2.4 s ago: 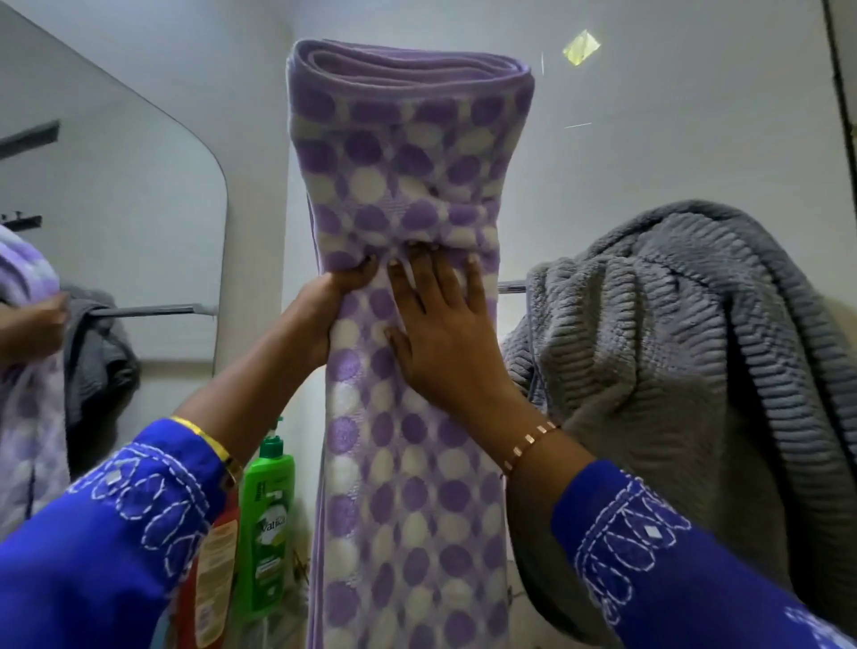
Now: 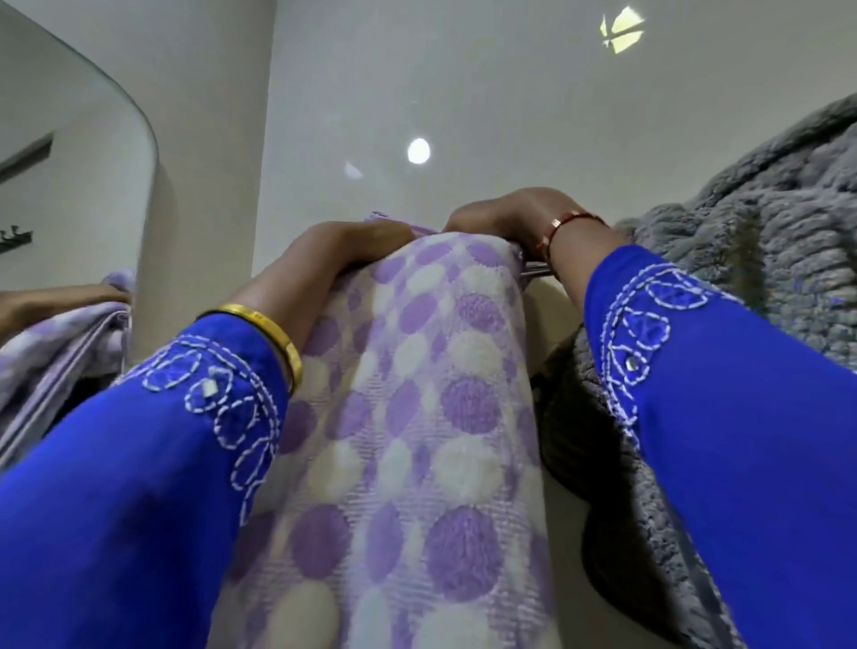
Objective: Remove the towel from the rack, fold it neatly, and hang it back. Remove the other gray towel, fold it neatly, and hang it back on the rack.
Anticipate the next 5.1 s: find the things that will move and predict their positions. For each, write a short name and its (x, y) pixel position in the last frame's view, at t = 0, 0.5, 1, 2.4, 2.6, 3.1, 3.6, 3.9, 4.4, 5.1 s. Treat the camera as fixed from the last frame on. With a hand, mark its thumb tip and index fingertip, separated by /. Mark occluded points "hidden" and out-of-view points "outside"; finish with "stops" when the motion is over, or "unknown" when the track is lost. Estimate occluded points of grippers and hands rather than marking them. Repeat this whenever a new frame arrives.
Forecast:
purple polka-dot towel: hidden (432, 509) (402, 594) (411, 573) (419, 578) hidden hidden hidden hidden hidden
gray ribbed towel: (737, 261) (737, 261) (737, 261) (737, 261) (737, 261) (836, 497) (831, 515) (828, 533) (784, 543) (760, 564)

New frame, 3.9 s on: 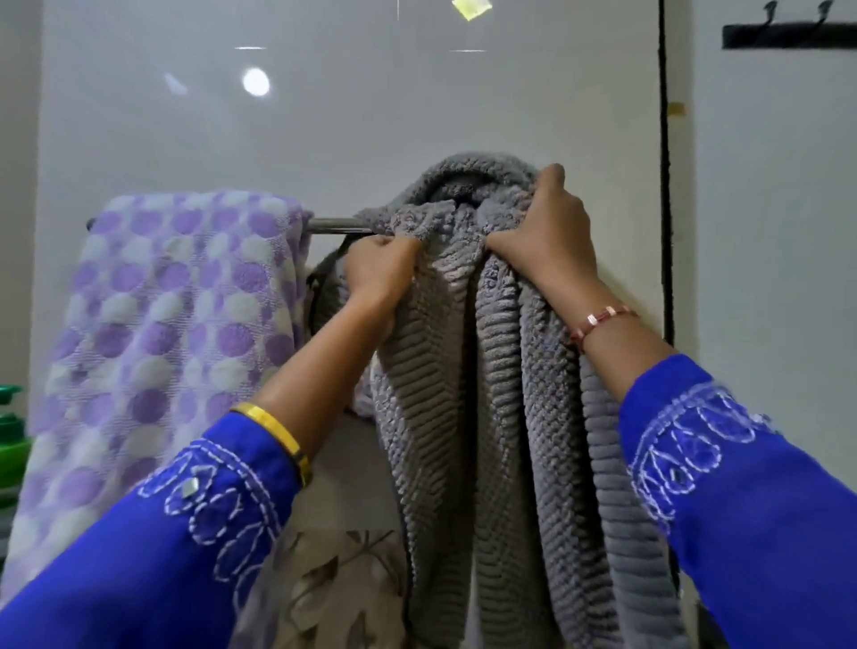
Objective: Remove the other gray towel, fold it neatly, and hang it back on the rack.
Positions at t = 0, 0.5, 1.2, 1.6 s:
gray ribbed towel: (509, 408) (479, 419) (465, 441) (522, 578)
left hand: (413, 251)/(419, 253) (483, 211)/(429, 224) (433, 277)/(421, 278) (476, 408)/(473, 396)
right hand: (491, 230)/(535, 180) (463, 321)/(517, 321) (474, 311)/(477, 291) (508, 453)/(523, 456)

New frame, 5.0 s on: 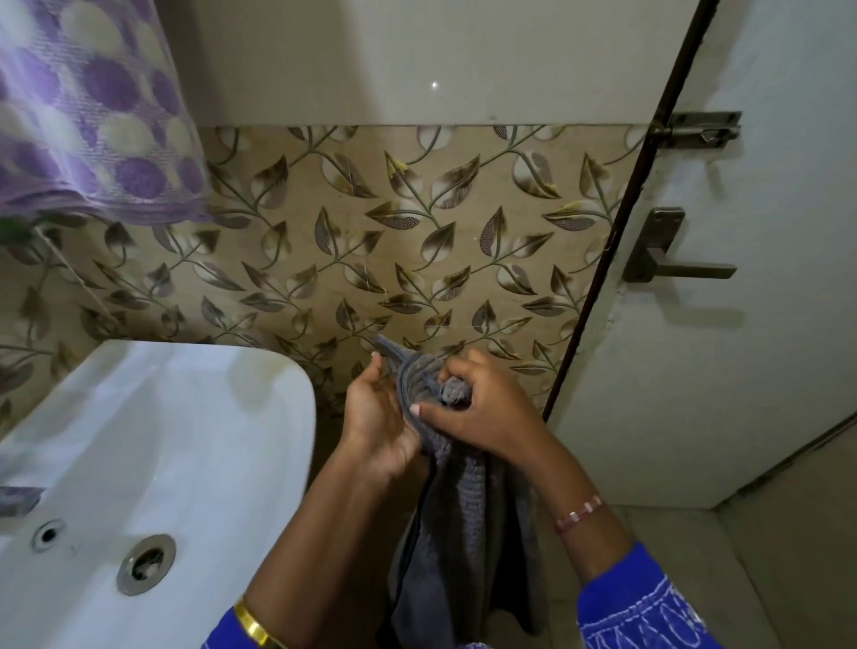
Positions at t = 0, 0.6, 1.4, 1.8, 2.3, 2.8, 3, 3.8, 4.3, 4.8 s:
gray ribbed towel: (462, 502) (469, 499) (457, 494) (453, 497) (430, 468) (428, 490) (447, 493) (464, 503) (425, 517) (427, 477)
left hand: (377, 352)/(438, 363) (403, 361)/(437, 371) (419, 373)/(436, 379) (413, 371)/(427, 370) (414, 329)/(435, 327) (418, 341)/(447, 346) (418, 349)/(449, 353) (447, 361)/(471, 376) (431, 345)/(444, 370) (411, 285)/(437, 307)
right hand: (409, 404)/(428, 381) (442, 401)/(451, 404) (447, 368)/(442, 364) (470, 369)/(461, 372) (443, 353)/(448, 360) (432, 358)/(447, 304) (462, 343)/(452, 328) (462, 355)/(454, 357) (427, 378)/(415, 365) (432, 338)/(423, 338)

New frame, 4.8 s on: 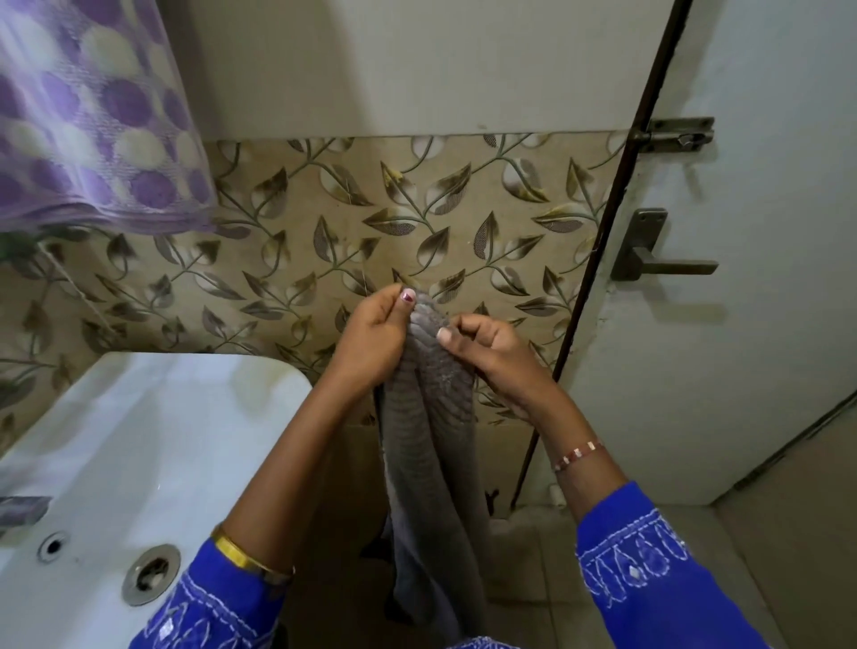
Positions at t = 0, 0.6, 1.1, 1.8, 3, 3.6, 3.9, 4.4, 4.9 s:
gray ribbed towel: (431, 468) (439, 471) (444, 446) (450, 465) (455, 467) (460, 480) (435, 474) (442, 483) (430, 446)
left hand: (410, 286)/(435, 305) (419, 320)/(383, 286) (418, 309)/(427, 277) (466, 396)/(465, 356) (334, 316)/(307, 353) (399, 372)/(413, 369) (439, 366)/(444, 358) (458, 385)/(452, 341) (377, 295)/(391, 277)
right hand: (431, 336)/(423, 335) (458, 363)/(457, 354) (439, 324)/(448, 323) (445, 353)/(435, 340) (534, 285)/(546, 304) (501, 345)/(505, 340) (449, 366)/(467, 356) (427, 334)/(440, 328) (427, 389)/(429, 376)

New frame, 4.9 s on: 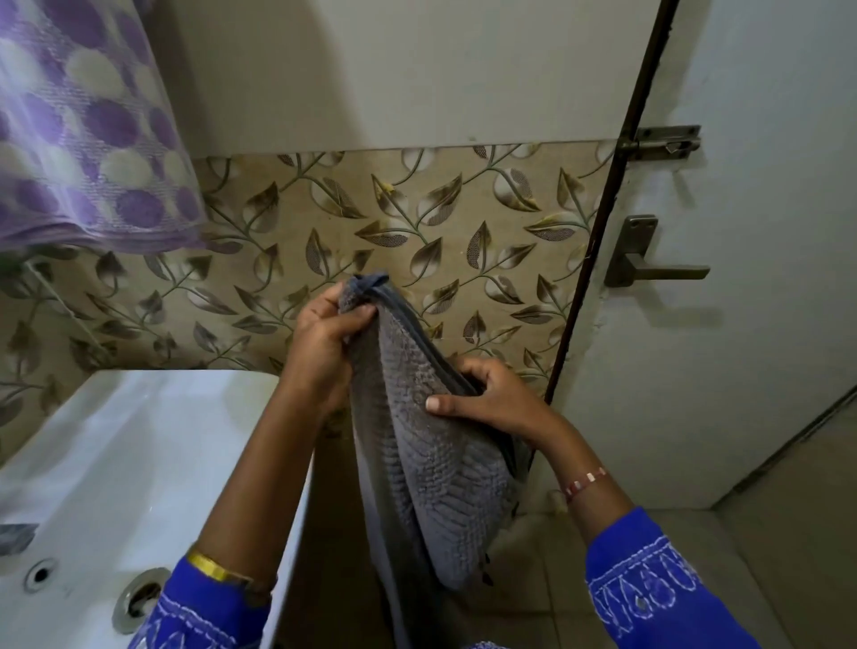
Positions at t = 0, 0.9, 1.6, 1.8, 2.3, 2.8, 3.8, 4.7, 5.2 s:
gray ribbed towel: (426, 462) (413, 416) (399, 432) (403, 423) (433, 444) (374, 422) (447, 346) (432, 344) (434, 317)
left hand: (370, 309)/(383, 291) (362, 310)/(375, 278) (317, 308)/(303, 282) (324, 310)/(311, 283) (351, 329)/(353, 300) (309, 289)/(301, 266) (297, 218)/(331, 214) (281, 171)/(313, 166) (309, 94)/(296, 106)
right hand: (422, 403)/(424, 389) (522, 373)/(506, 396) (539, 388)/(538, 387) (538, 386)/(533, 381) (503, 357)/(504, 341) (455, 432)/(452, 411) (586, 202)/(591, 176) (564, 116)/(564, 112) (489, 61)/(516, 65)

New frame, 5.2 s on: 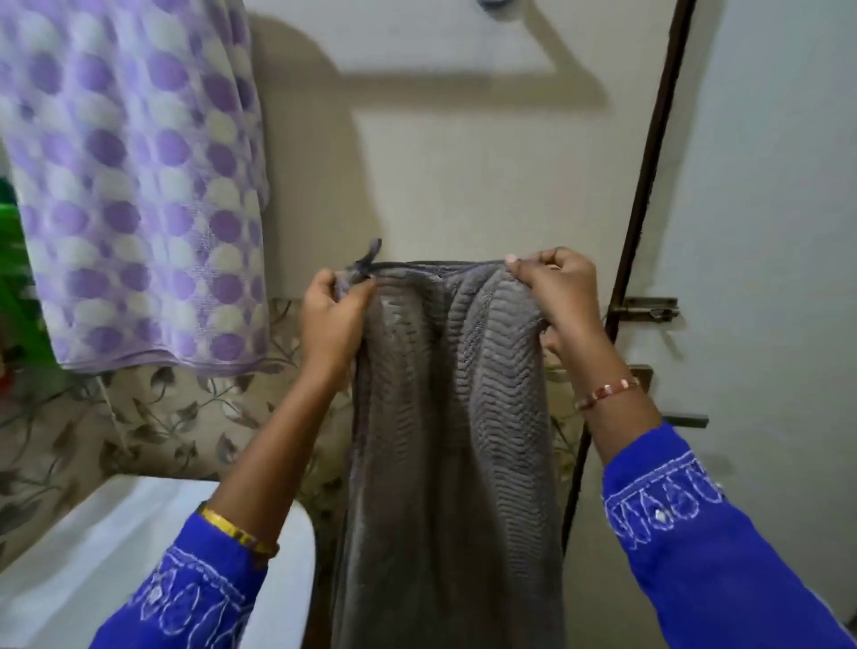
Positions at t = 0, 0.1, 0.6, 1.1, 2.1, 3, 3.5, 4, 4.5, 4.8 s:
gray ribbed towel: (453, 455) (454, 447) (435, 374) (440, 359) (399, 143) (355, 38) (345, 59) (356, 83) (344, 85) (348, 103)
left hand: (370, 276)/(360, 284) (410, 259)/(397, 266) (453, 207)/(423, 165) (398, 150)/(406, 150) outside outside outside outside outside outside
right hand: (504, 259)/(523, 265) (472, 239)/(495, 244) (424, 138)/(444, 122) (475, 178)/(482, 178) (363, 167)/(405, 83) outside outside outside outside outside

